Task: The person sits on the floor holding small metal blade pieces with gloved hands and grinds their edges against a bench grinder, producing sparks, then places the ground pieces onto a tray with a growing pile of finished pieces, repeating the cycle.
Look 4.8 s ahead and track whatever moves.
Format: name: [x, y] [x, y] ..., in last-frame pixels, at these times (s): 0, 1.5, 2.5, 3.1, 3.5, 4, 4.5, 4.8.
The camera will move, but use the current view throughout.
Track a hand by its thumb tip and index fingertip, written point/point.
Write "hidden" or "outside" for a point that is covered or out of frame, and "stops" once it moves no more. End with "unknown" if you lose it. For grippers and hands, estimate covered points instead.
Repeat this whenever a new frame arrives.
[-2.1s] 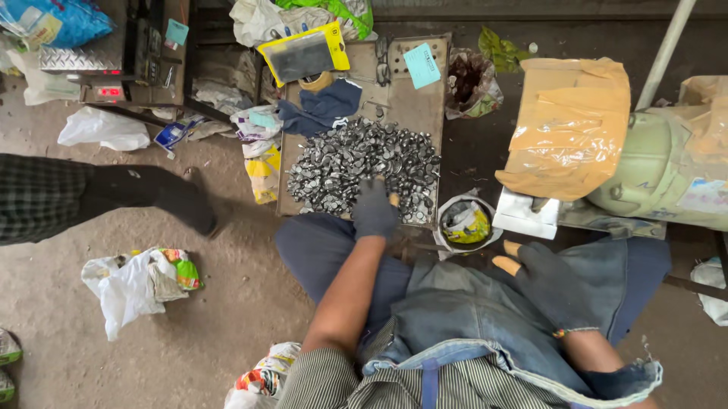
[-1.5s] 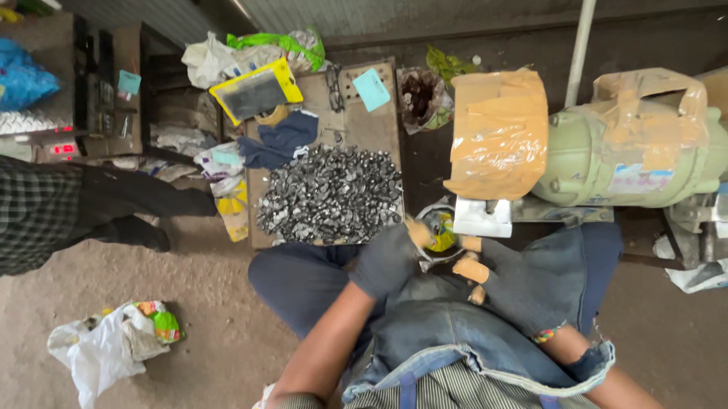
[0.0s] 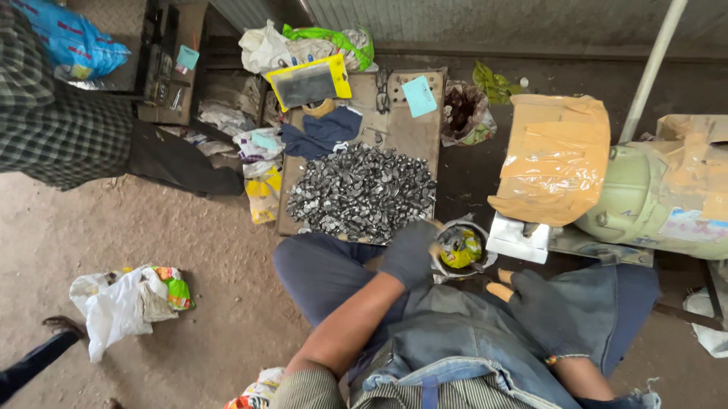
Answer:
left hand: [441, 249]/[443, 233] [526, 236]/[526, 221] [409, 209]/[418, 200] [529, 240]/[527, 217] [526, 233]/[523, 222] [441, 226]/[445, 217] [413, 208]/[407, 196] [499, 277]/[503, 268]
right hand: [497, 292]/[501, 276] [549, 246]/[544, 230] [499, 292]/[507, 278] [545, 251]/[552, 238] [559, 236]/[554, 222] [500, 285]/[507, 269] [498, 293]/[507, 277] [512, 289]/[503, 278]

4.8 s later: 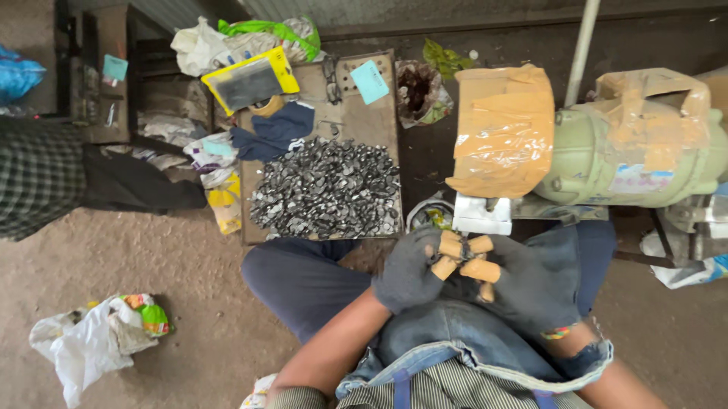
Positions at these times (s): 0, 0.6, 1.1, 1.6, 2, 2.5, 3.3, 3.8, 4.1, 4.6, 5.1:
small metal blade piece: [465, 251] [496, 215] [491, 206] hidden hidden hidden hidden hidden hidden hidden hidden
small metal blade piece: hidden hidden hidden hidden hidden [479, 238] [500, 205] hidden hidden hidden hidden
small metal blade piece: hidden hidden hidden hidden hidden hidden hidden hidden hidden [461, 239] [507, 225]
left hand: [453, 260]/[456, 250] [485, 217]/[484, 192] [485, 214]/[481, 202] [371, 226]/[366, 198] [363, 216]/[368, 202] [473, 245]/[472, 235] [488, 209]/[480, 199] [409, 230]/[403, 211] [377, 211]/[382, 203] [456, 245]/[463, 218] [496, 229]/[494, 212]
right hand: [468, 268]/[460, 258] [492, 226]/[505, 208] [496, 217]/[498, 203] [469, 266]/[470, 249] [461, 273]/[462, 258] [487, 258]/[488, 238] [506, 216]/[510, 201] [473, 262]/[477, 247] [471, 261]/[476, 247] [464, 278]/[461, 246] [507, 246]/[515, 223]

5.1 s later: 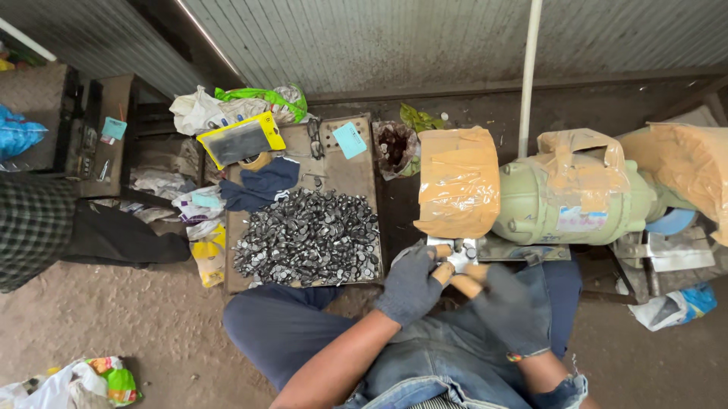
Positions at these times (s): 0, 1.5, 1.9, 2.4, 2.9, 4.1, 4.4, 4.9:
small metal blade piece: [458, 264] [462, 254] [457, 245] hidden hidden hidden hidden hidden
small metal blade piece: hidden hidden hidden hidden hidden [458, 240] [450, 288] hidden
left hand: [448, 268]/[447, 253] [449, 253]/[443, 240] [447, 248]/[447, 233] [417, 299]/[425, 282] [345, 258]/[348, 246] [449, 244]/[450, 231] [434, 297]/[438, 279] [352, 260]/[363, 249]
right hand: [460, 284]/[466, 262] [462, 266]/[469, 250] [469, 254]/[464, 244] [449, 307]/[445, 288] [441, 302]/[443, 285] [471, 250]/[466, 236] [456, 294]/[456, 275] [442, 304]/[446, 290]

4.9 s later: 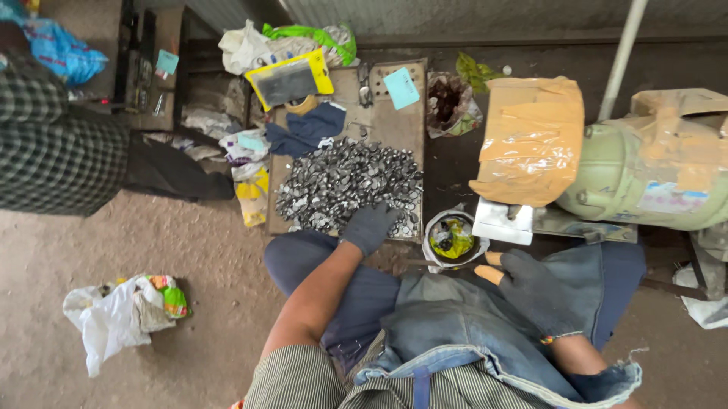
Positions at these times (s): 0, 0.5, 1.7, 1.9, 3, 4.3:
small metal blade piece: hidden hidden [509, 208] [501, 249] hidden hidden
left hand: [390, 217]/[403, 207] [390, 221]/[402, 206] [500, 215]/[502, 198] [482, 259]/[486, 240] [503, 214]/[505, 192] [442, 231]/[441, 209]
right hand: [483, 274]/[488, 260] [473, 275]/[476, 263] [513, 223]/[517, 207] [499, 260]/[511, 243] [510, 225]/[519, 212] [487, 262]/[484, 247]

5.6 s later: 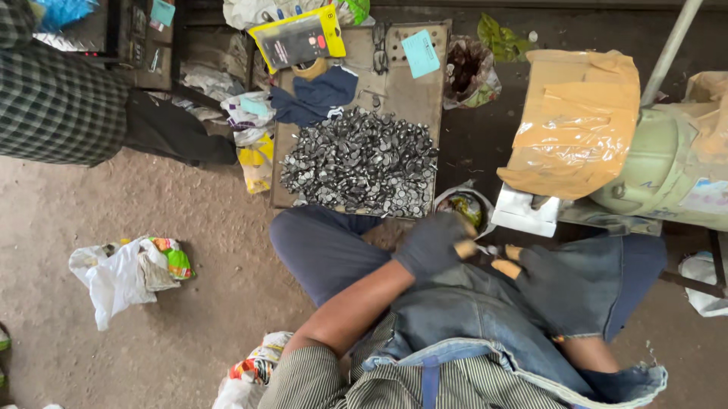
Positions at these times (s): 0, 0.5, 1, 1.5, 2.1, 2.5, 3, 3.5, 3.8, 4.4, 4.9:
small metal blade piece: hidden hidden [521, 254] [538, 215] [504, 262] hidden hidden hidden hidden hidden hidden
left hand: [477, 249]/[475, 233] [423, 195]/[423, 174] [509, 256]/[520, 239] [523, 214]/[524, 199] [480, 272]/[482, 257] [504, 259]/[506, 231] [509, 267]/[514, 248] [479, 233]/[495, 255] [504, 248]/[518, 244] [399, 212]/[406, 203] [455, 226]/[460, 219]
right hand: [501, 277]/[502, 260] [496, 263]/[507, 246] [527, 266]/[511, 252] [538, 232]/[533, 222] [509, 278]/[519, 261] [501, 318]/[482, 277] [508, 371]/[493, 286] [476, 338]/[480, 272] [494, 377]/[494, 309] [471, 281]/[482, 245] [451, 236]/[459, 207]

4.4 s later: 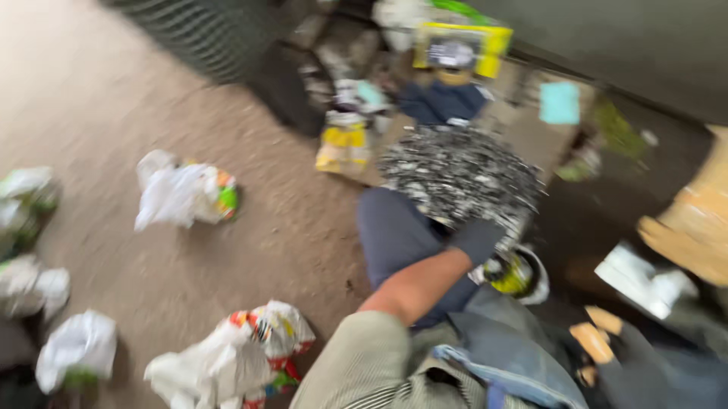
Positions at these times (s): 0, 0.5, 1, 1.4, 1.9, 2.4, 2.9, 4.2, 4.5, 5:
small metal blade piece: hidden hidden [638, 317] [670, 293] [662, 278] [595, 304] hidden hidden hidden hidden
small metal blade piece: hidden hidden hidden hidden hidden hidden hidden [677, 292] [678, 283] [653, 311]
left hand: [509, 230]/[516, 225] [575, 261]/[577, 258] [632, 308]/[631, 291] [654, 288]/[658, 263] [644, 274]/[647, 264] [582, 302]/[589, 288] [534, 232]/[547, 218] [662, 285]/[665, 259] [654, 279]/[654, 267] [626, 312]/[643, 298]
right hand: [567, 322]/[591, 292] [565, 269]/[582, 246] [637, 331]/[650, 312] [668, 304]/[686, 292] [679, 290]/[686, 277] [608, 334]/[608, 316] [629, 336]/[627, 322] [673, 303]/[689, 292] [686, 316]/[683, 291] [646, 325]/[663, 314]

